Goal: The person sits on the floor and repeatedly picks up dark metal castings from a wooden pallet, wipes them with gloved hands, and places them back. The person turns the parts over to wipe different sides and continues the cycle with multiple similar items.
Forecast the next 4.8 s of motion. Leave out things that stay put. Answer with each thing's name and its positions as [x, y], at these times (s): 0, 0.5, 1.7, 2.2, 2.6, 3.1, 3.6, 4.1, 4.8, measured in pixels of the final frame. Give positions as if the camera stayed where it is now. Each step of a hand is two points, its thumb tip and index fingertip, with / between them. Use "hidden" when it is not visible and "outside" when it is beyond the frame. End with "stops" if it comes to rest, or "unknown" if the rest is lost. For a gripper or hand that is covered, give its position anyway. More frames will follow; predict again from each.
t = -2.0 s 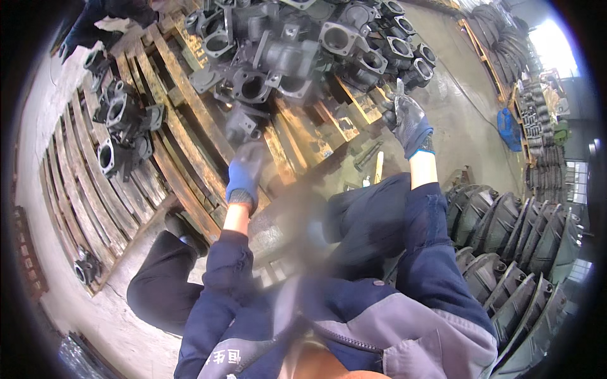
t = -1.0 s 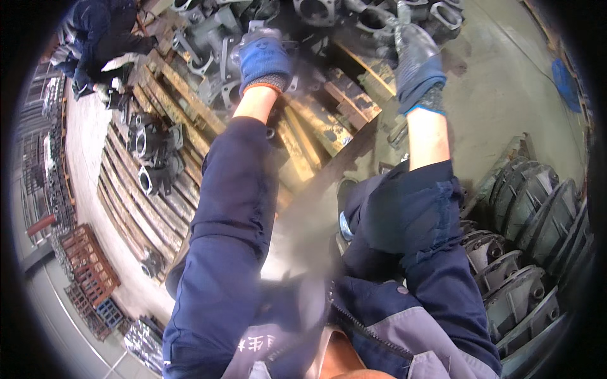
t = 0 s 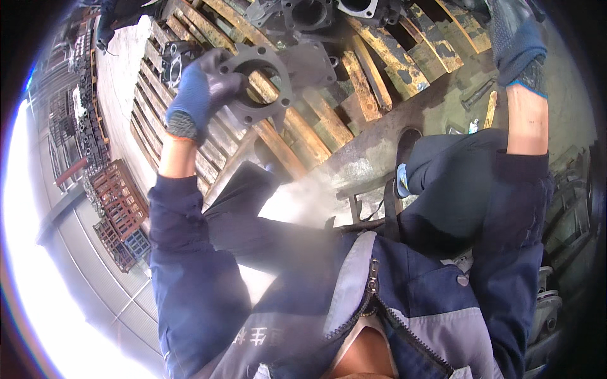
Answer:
dark metal flanged casting: [277, 76] [312, 119] [346, 111] [335, 144] [344, 125] [366, 117] [364, 127] [370, 121] [363, 107]
small flat metal scraper: outside [369, 19] hidden [364, 121] [399, 87] [421, 70] [406, 83] [421, 70] hidden
left hand: [236, 83]/[233, 67] [304, 140]/[299, 140] [314, 135]/[317, 136] [308, 142]/[324, 151] [296, 147]/[313, 150] [309, 143]/[329, 148] [321, 140]/[344, 157] [321, 144]/[343, 157] [297, 143]/[335, 131]
right hand: outside [361, 50]/[356, 48] [375, 96]/[382, 96] [353, 146]/[350, 131] [380, 108]/[376, 103] [410, 88]/[405, 91] [399, 92]/[393, 103] [422, 86]/[412, 94] [409, 87]/[411, 80]

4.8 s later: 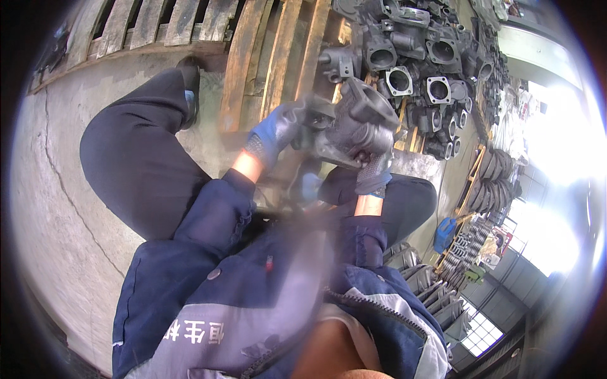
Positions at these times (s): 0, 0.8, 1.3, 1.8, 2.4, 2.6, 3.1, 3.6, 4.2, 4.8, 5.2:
dark metal flanged casting: [349, 123] [305, 109] [288, 116] [306, 119] [297, 109] [292, 106] [285, 101] [301, 88] [297, 73] stops
small flat metal scraper: hidden hidden hidden [372, 121] [345, 117] [338, 117] [330, 121] [321, 127] [306, 103] [297, 105] [292, 104]
left hand: [303, 102]/[310, 118] [259, 106]/[268, 99] [286, 129]/[285, 109] [263, 83]/[274, 101] [265, 67]/[277, 76] [264, 77]/[264, 69] [254, 103]/[233, 90] [279, 84]/[270, 94] [264, 68]/[267, 83] [263, 72]/[266, 90] [265, 77]/[268, 94]
right hand: [384, 137]/[376, 133] [341, 141]/[349, 120] [295, 160]/[321, 127] [350, 125]/[342, 126] [328, 115]/[325, 120] [321, 116]/[318, 120] [313, 105]/[306, 113] [315, 137]/[305, 132] [307, 128]/[308, 108] [308, 116]/[303, 100] [312, 120]/[302, 100]

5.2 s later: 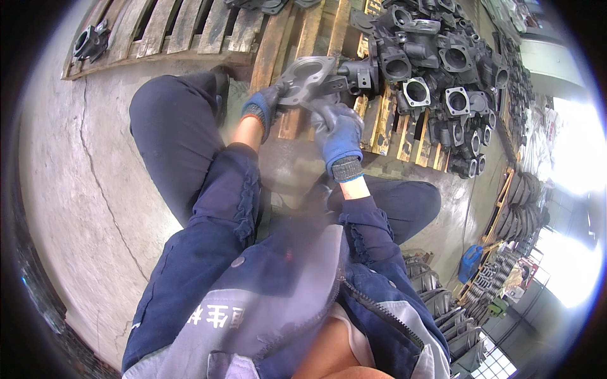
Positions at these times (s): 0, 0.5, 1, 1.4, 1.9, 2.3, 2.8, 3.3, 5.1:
dark metal flanged casting: [312, 81] [310, 85] [310, 87] [306, 89] [307, 88] [303, 87] [306, 85] [296, 87] outside
small flat metal scraper: [307, 107] [301, 114] [301, 118] [294, 120] [286, 117] [291, 115] [472, 115] [462, 110] [481, 121]
left hand: [286, 85]/[289, 101] [285, 89]/[289, 102] [285, 84]/[291, 98] [277, 86]/[283, 97] [275, 86]/[279, 98] [272, 89]/[277, 99] [301, 66]/[295, 71] [290, 90]/[288, 82] outside
right hand: [326, 123]/[316, 103] [313, 119]/[309, 114] [315, 130]/[306, 123] [300, 139]/[298, 121] [290, 133]/[292, 112] [303, 118]/[301, 108] [460, 120]/[461, 111] [453, 118]/[453, 110] [473, 124]/[472, 117]

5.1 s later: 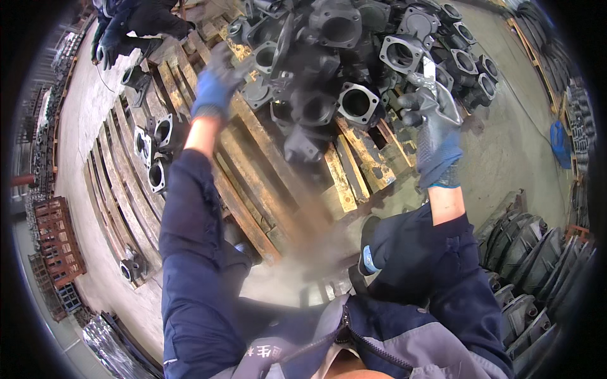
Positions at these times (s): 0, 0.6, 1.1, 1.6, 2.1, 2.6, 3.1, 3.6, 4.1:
dark metal flanged casting: [279, 51] [292, 53] [297, 173] [289, 205] [289, 207] [305, 209] [315, 207] [303, 210] [297, 211]
small flat metal scraper: [429, 71] [431, 71] [413, 74] [394, 78] [336, 175] [335, 183] hidden hidden hidden
left hand: [232, 68]/[214, 53] [299, 68]/[276, 64] [271, 189]/[279, 179] [269, 226]/[265, 214] [253, 214]/[252, 215] [270, 213]/[266, 216] [264, 203]/[259, 204] [272, 217]/[265, 219] [263, 225]/[277, 225]
right hand: [425, 90]/[417, 78] [421, 87]/[418, 73] [417, 87]/[412, 72] [390, 97]/[382, 85] [330, 190]/[327, 188] [334, 197]/[333, 195] [341, 198]/[339, 198] [326, 203]/[325, 196] [323, 190]/[322, 185]

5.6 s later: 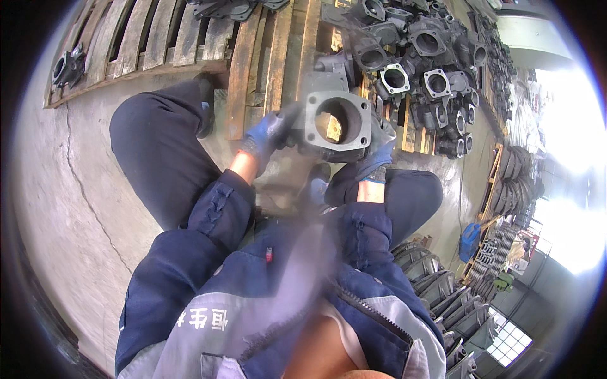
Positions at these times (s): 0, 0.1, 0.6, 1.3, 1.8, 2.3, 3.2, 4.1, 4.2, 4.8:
dark metal flanged casting: [332, 114] [332, 116] [341, 116] [336, 118] [343, 122] [338, 116] [336, 118] [323, 120] [321, 116] [288, 113]
left hand: [300, 103]/[304, 124] [297, 107]/[305, 123] [304, 103]/[310, 121] [299, 100]/[305, 122] [317, 107]/[303, 130] [300, 107]/[304, 125] [293, 100]/[310, 117] [282, 97]/[299, 125] [271, 92]/[292, 115] [280, 124]/[279, 106]
right hand: [368, 111]/[364, 110] [371, 112]/[366, 113] [376, 116]/[374, 119] [377, 113]/[374, 117] [376, 114]/[372, 118] [372, 110]/[370, 114] [378, 125]/[381, 119] [367, 121]/[361, 121] [363, 122]/[356, 126] [324, 130]/[320, 127]

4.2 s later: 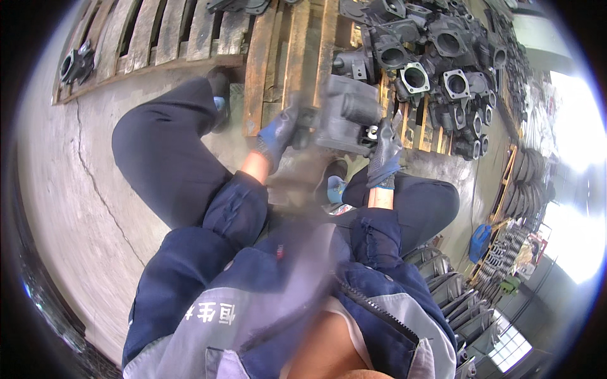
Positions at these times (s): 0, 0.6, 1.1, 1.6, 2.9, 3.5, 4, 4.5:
dark metal flanged casting: [341, 116] [308, 112] [309, 120] [314, 128] [318, 110] [310, 114] [312, 115] [312, 94]
small flat metal scraper: hidden [372, 123] [361, 127] [373, 124] [412, 136] [394, 141] [399, 137] [399, 137]
left hand: [291, 90]/[311, 113] [299, 122]/[297, 103] [303, 135]/[308, 113] [278, 89]/[287, 107] [326, 137]/[325, 119] [316, 139]/[321, 113] [319, 139]/[325, 112] [310, 101]/[305, 86]
right hand: [384, 123]/[376, 126] [346, 133]/[342, 129] [341, 141]/[340, 130] [359, 124]/[347, 130] [410, 145]/[410, 146] [403, 149]/[403, 148] [413, 142]/[413, 139] [385, 198]/[383, 200]

